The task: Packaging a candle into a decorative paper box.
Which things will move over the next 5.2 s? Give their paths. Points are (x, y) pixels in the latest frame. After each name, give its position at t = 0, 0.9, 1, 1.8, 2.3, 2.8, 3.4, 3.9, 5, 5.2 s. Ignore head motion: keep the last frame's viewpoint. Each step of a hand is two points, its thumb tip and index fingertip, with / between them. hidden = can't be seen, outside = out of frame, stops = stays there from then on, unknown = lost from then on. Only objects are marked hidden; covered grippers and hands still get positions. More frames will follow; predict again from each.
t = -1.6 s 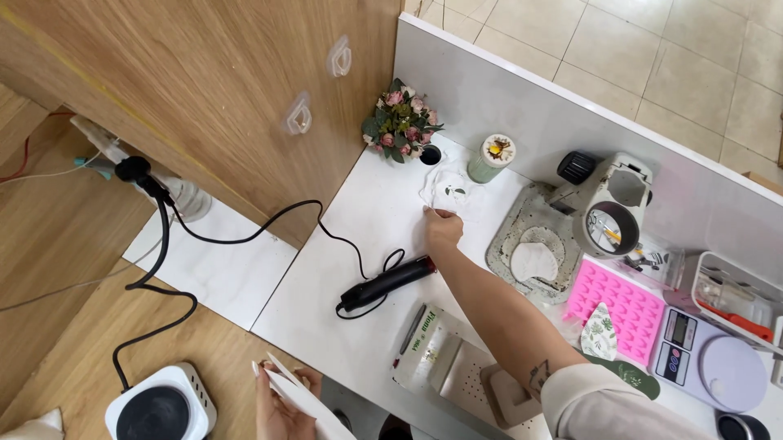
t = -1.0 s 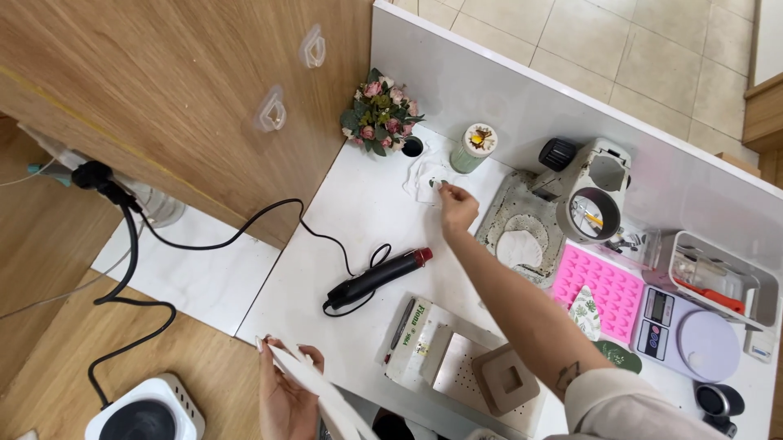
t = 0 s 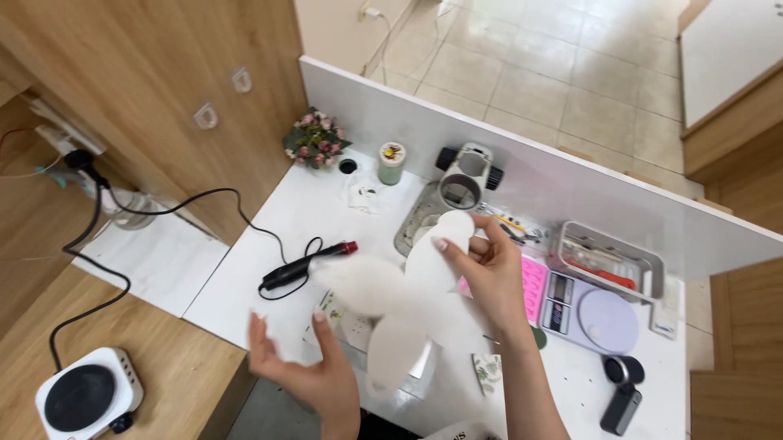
green and white petal-shaped paper box: (422, 303) (433, 301) (434, 299) (440, 287) (436, 292) (432, 297) (341, 272) (303, 258) (356, 269) (403, 267)
left hand: (321, 314)/(278, 316) (423, 234)/(420, 207) (425, 233)/(421, 207) (428, 234)/(428, 215) (422, 235)/(418, 218) (424, 235)/(417, 231) (263, 265)/(254, 258) (227, 267)/(222, 269) (350, 222)/(339, 201) (383, 220)/(374, 193)
right hand: (444, 244)/(452, 226) (444, 225)/(433, 206) (444, 224)/(434, 206) (447, 224)/(437, 211) (473, 205)/(437, 212) (461, 204)/(423, 210) (489, 198)/(499, 169) (415, 228)/(412, 225) (430, 196)/(422, 178) (432, 233)/(416, 192)

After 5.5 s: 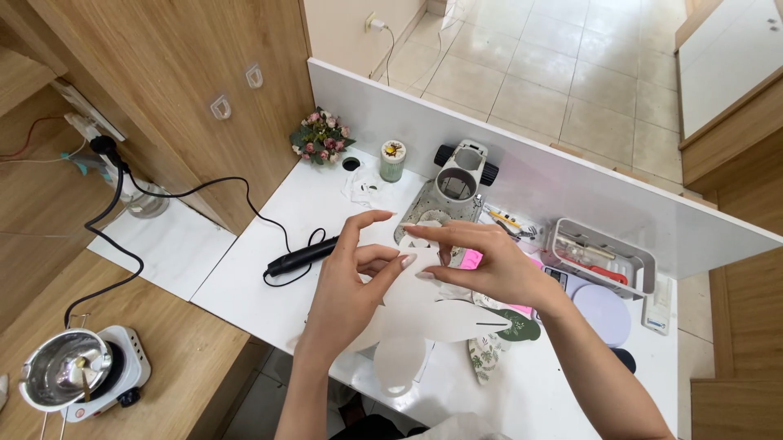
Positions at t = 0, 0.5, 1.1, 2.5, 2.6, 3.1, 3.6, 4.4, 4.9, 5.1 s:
green and white petal-shaped paper box: (407, 312) (437, 339) (509, 425) (489, 350) (484, 303) (460, 240) (484, 299) (466, 402) (433, 393) (429, 339)
left hand: (407, 259)/(390, 218) (471, 289)/(411, 302) (549, 318)/(499, 334) (519, 254)/(457, 268) (496, 133)/(554, 114) (353, 254)/(348, 221) (504, 285)/(484, 261) (524, 314)/(448, 345) (502, 312)/(501, 329) (418, 206)/(469, 193)
right hand: (426, 282)/(407, 231) (478, 295)/(465, 231) (570, 336)/(587, 263) outside/(683, 137) outside (580, 237)/(571, 222) (535, 244)/(534, 218) (524, 329)/(490, 272) (555, 292)/(457, 249) (580, 198)/(504, 178)

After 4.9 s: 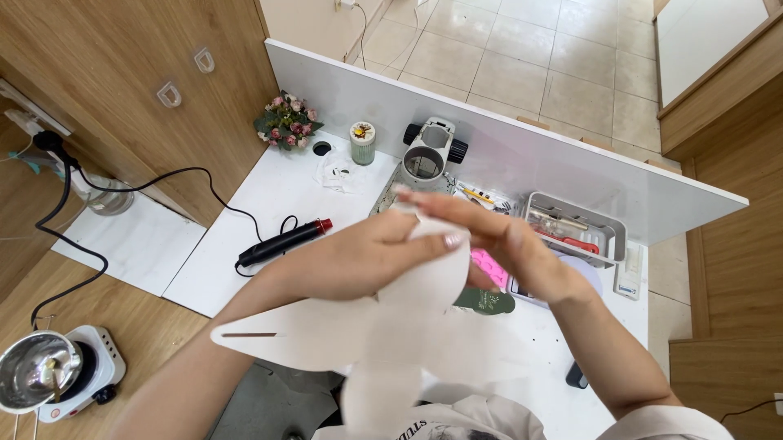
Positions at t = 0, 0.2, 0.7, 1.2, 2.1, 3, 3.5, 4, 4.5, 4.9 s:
green and white petal-shaped paper box: (401, 324) (400, 280) (345, 229) (370, 254) (371, 247) (381, 245) (381, 246) (377, 243) (376, 244) (387, 239)
left hand: (460, 247)/(466, 271) (386, 156)/(438, 147) (243, 204)/(242, 170) (384, 246)/(309, 212) (391, 247)/(329, 221) (418, 249)/(394, 220) (418, 247)/(395, 217) (411, 244)/(394, 213) (411, 248)/(402, 218) (424, 251)/(411, 221)
right hand: (508, 230)/(427, 201) (544, 152)/(477, 138) (445, 231)/(429, 220) (429, 236)/(420, 223) (424, 231)/(417, 222) (419, 228)/(412, 218) (420, 229)/(415, 219) (420, 240)/(416, 229) (421, 241)/(425, 239) (432, 241)/(424, 243)

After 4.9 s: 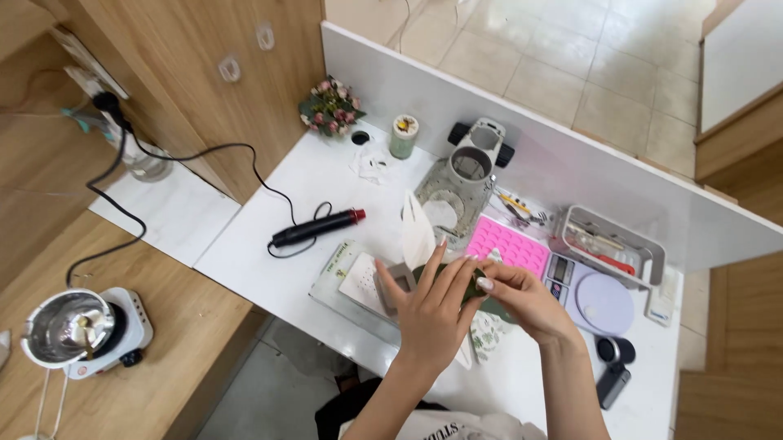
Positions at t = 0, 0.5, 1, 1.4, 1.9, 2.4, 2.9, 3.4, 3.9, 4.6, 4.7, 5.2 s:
green and white petal-shaped paper box: (440, 275) (440, 276) (446, 278) (443, 278) (436, 279) (434, 281) (436, 281) (426, 286) (428, 292) (426, 297) (428, 297) (432, 290)
left hand: (480, 296)/(472, 264) (478, 292)/(465, 262) (479, 292)/(466, 264) (473, 287)/(459, 260) (463, 287)/(447, 261) (456, 283)/(440, 259) (427, 305)/(405, 275) (424, 294)/(416, 259) (417, 289)/(424, 276) (415, 296)/(420, 286) (416, 298)/(420, 287) (423, 292)/(426, 285)
right hand: (486, 282)/(476, 281) (477, 283)/(470, 278) (485, 275)/(471, 275) (479, 260)/(470, 270) (470, 256)/(467, 257) (453, 273)/(454, 264) (453, 283)/(453, 275) (443, 284)/(440, 275) (440, 287)/(436, 277) (445, 297)/(442, 288) (445, 294)/(444, 287) (445, 291)/(443, 282)

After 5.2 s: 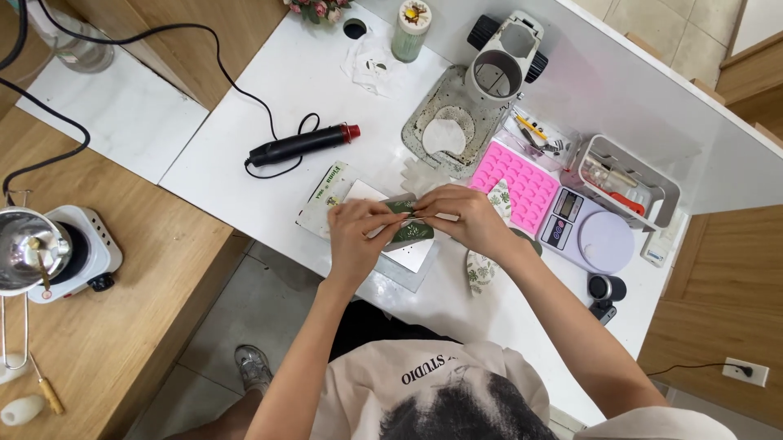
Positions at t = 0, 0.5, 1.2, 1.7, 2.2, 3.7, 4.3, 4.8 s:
left hand: (400, 228)/(403, 220) (402, 231)/(406, 225) (400, 226)/(404, 221) (346, 241)/(335, 236) (395, 230)/(395, 200) (405, 230)/(408, 206) (402, 211)/(397, 189) (394, 209)/(400, 202)
right hand: (423, 225)/(420, 216) (426, 227)/(423, 218) (427, 226)/(421, 215) (427, 220)/(421, 211) (425, 222)/(417, 210) (423, 215)/(422, 206) (422, 214)/(424, 202) (433, 204)/(433, 202)

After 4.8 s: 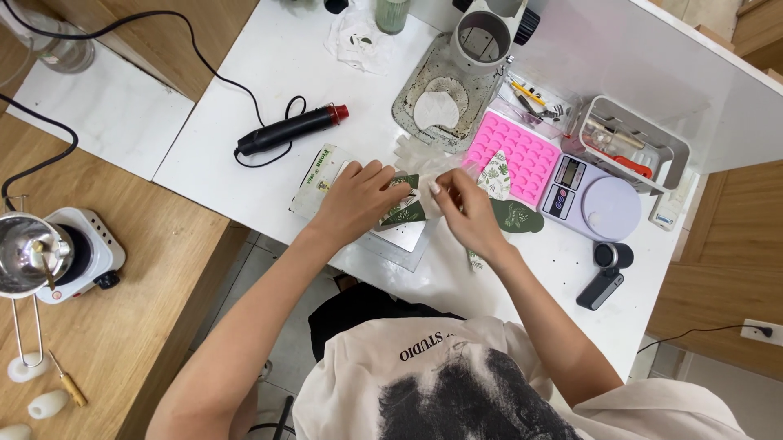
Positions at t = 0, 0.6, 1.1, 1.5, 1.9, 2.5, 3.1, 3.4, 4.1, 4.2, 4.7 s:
left hand: (394, 200)/(400, 193) (397, 197)/(405, 192) (401, 198)/(402, 193) (392, 200)/(408, 189) (390, 200)/(400, 189) (395, 192)/(388, 188) (407, 233)/(366, 171) (416, 232)/(366, 168) (384, 209)/(397, 188) (384, 205)/(397, 191) (390, 189)/(404, 174)
right hand: (433, 192)/(434, 191) (420, 188)/(420, 195) (418, 190)/(416, 197) (413, 189)/(413, 201) (411, 186)/(411, 200) (412, 186)/(412, 193) (426, 179)/(429, 164) (412, 186)/(399, 164) (432, 201)/(418, 190) (431, 208)/(417, 196) (422, 208)/(409, 196)

